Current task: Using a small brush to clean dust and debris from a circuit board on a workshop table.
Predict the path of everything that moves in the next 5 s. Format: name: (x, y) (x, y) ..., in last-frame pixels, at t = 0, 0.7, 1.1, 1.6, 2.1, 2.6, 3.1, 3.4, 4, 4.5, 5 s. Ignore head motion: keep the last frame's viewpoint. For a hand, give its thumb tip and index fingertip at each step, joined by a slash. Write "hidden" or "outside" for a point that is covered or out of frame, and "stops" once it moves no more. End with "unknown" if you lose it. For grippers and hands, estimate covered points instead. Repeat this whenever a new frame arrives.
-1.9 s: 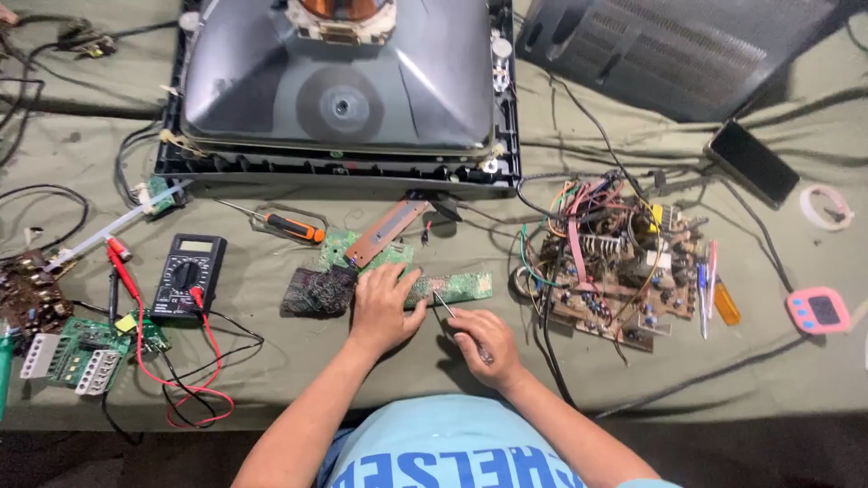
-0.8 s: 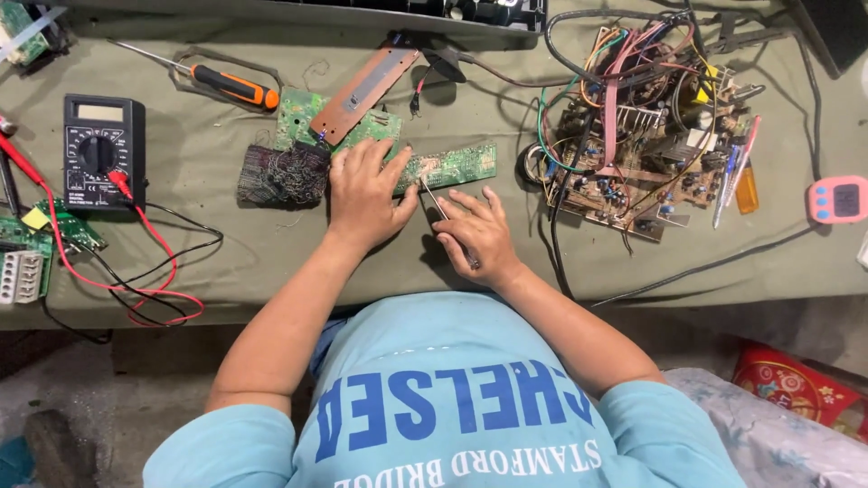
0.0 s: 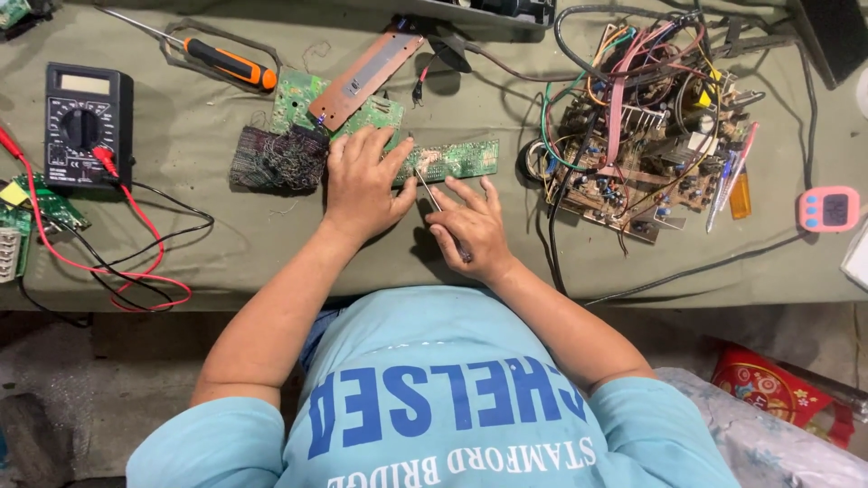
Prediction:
right hand: (432, 226)/(428, 220) (429, 223)/(425, 217) (429, 223)/(425, 219) (431, 222)/(430, 221) (433, 217)/(433, 218) (432, 217)/(432, 219) (435, 217)/(434, 220) (435, 214)/(432, 216) (436, 212)/(432, 214) (438, 209)/(435, 211) (437, 217)/(433, 222)

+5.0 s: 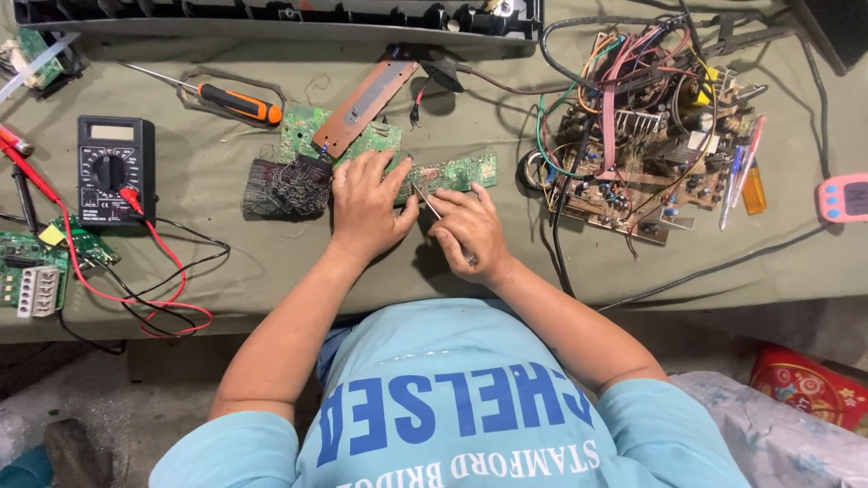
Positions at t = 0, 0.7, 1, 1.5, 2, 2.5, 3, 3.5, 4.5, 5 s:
thin metal-handled brush tool: (443, 222) (446, 236) (459, 229) (460, 232) (461, 226) (464, 228) (465, 222) stops
right hand: (437, 232)/(435, 237) (441, 249)/(439, 251) (458, 239)/(451, 243) (456, 241)/(450, 246) (461, 235)/(453, 239) (463, 234)/(456, 241) (464, 227)/(454, 232) (460, 229)/(454, 235) (458, 233)/(453, 239) (459, 224)/(454, 233)

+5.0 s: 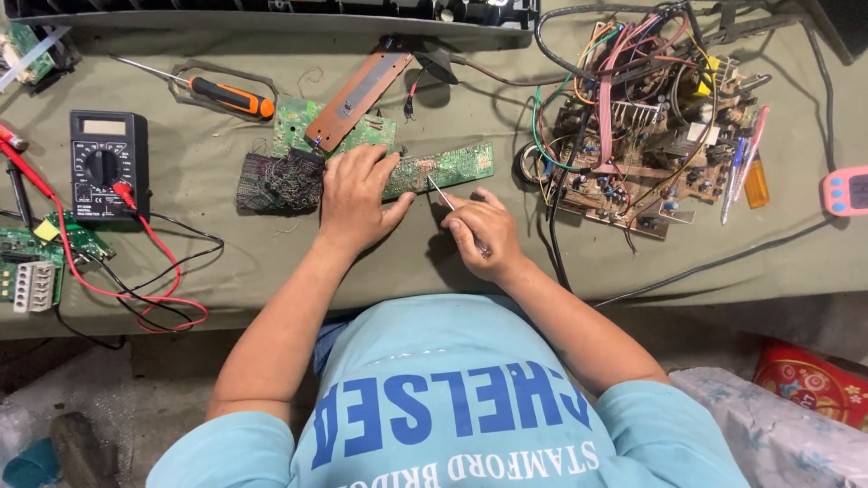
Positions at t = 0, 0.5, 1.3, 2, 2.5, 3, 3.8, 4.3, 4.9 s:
thin metal-handled brush tool: (457, 216) (458, 215) (457, 221) (468, 214) (470, 223) (474, 220) (472, 219) stops
right hand: (452, 220)/(447, 229) (453, 218)/(448, 228) (454, 222)/(448, 236) (463, 202)/(454, 225) (455, 208)/(451, 230) (465, 204)/(457, 227) (472, 225)/(461, 227) (468, 226)/(459, 233) (462, 226)/(456, 232)

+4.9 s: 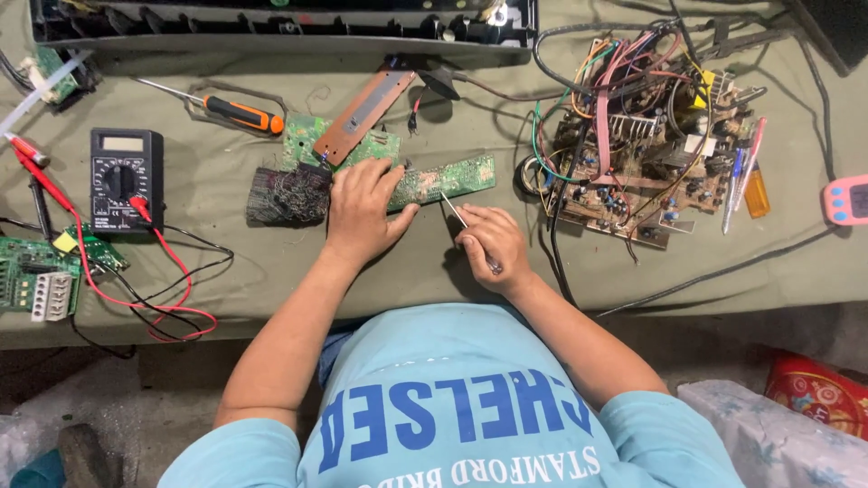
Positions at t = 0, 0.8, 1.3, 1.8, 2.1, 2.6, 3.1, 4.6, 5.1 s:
thin metal-handled brush tool: (469, 232) (466, 229) (466, 222) (467, 230) (466, 231) (466, 231) (467, 226) (459, 215) (435, 219)
left hand: (414, 205)/(401, 171) (413, 203)/(403, 167) (433, 193)/(437, 160) (434, 192)/(436, 159) (434, 193)/(436, 160) (435, 193)/(437, 160) (435, 193)/(437, 161) (415, 201)/(396, 161) (411, 201)/(391, 163)
right hand: (465, 237)/(459, 243) (460, 234)/(457, 240) (457, 231)/(453, 230) (456, 237)/(454, 238) (457, 238)/(455, 242) (456, 238)/(456, 243) (458, 232)/(457, 238) (453, 225)/(443, 222) (429, 226)/(420, 226)

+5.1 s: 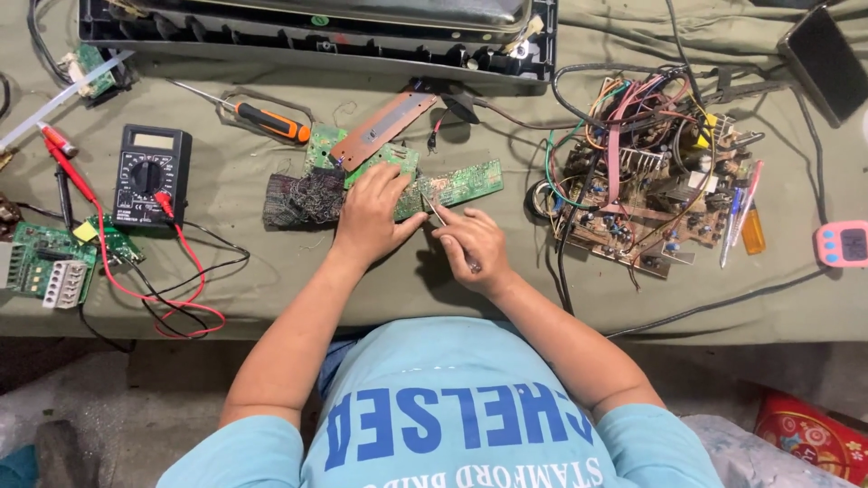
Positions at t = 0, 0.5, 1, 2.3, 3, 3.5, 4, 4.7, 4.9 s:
thin metal-handled brush tool: (450, 232) (450, 233) (446, 236) (447, 238) (442, 230) (442, 242) (444, 241) (433, 240) (433, 237)
right hand: (444, 238)/(435, 237) (443, 235)/(435, 241) (439, 246)/(435, 252) (440, 237)/(427, 241) (442, 234)/(429, 240) (439, 249)/(432, 260) (437, 246)/(430, 258) (425, 249)/(421, 248) (426, 248)/(422, 246)

